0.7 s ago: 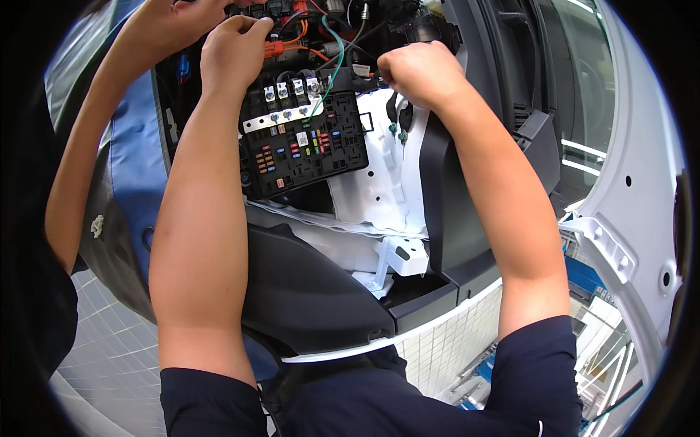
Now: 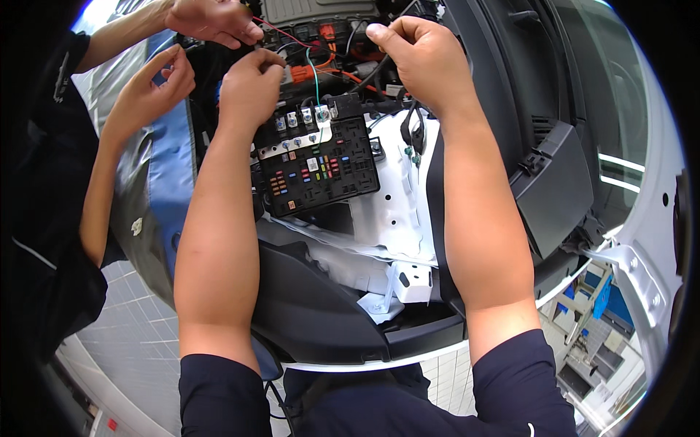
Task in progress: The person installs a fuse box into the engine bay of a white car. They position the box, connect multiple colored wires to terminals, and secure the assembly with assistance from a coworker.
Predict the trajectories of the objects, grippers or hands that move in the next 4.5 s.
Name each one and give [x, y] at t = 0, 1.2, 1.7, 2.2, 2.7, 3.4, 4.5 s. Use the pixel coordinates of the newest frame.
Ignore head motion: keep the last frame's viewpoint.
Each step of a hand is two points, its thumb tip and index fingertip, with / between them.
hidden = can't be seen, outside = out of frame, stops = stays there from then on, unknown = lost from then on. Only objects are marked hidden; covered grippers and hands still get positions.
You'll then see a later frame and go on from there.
thin red and green wire lead: [308, 48] [310, 68] [310, 73] [295, 78] [290, 83] [316, 86] hidden
left hand: [275, 72]/[279, 68] [202, 268]/[181, 236] [185, 255]/[175, 242] [306, 216]/[298, 184] [320, 263]/[322, 249] [302, 340]/[276, 290] [297, 339]/[268, 279]
right hand: [369, 31]/[380, 49] [326, 73]/[324, 80] [336, 45]/[333, 55] [332, 49]/[331, 61] [336, 39]/[335, 51] [330, 32]/[332, 47] [324, 31]/[325, 22]

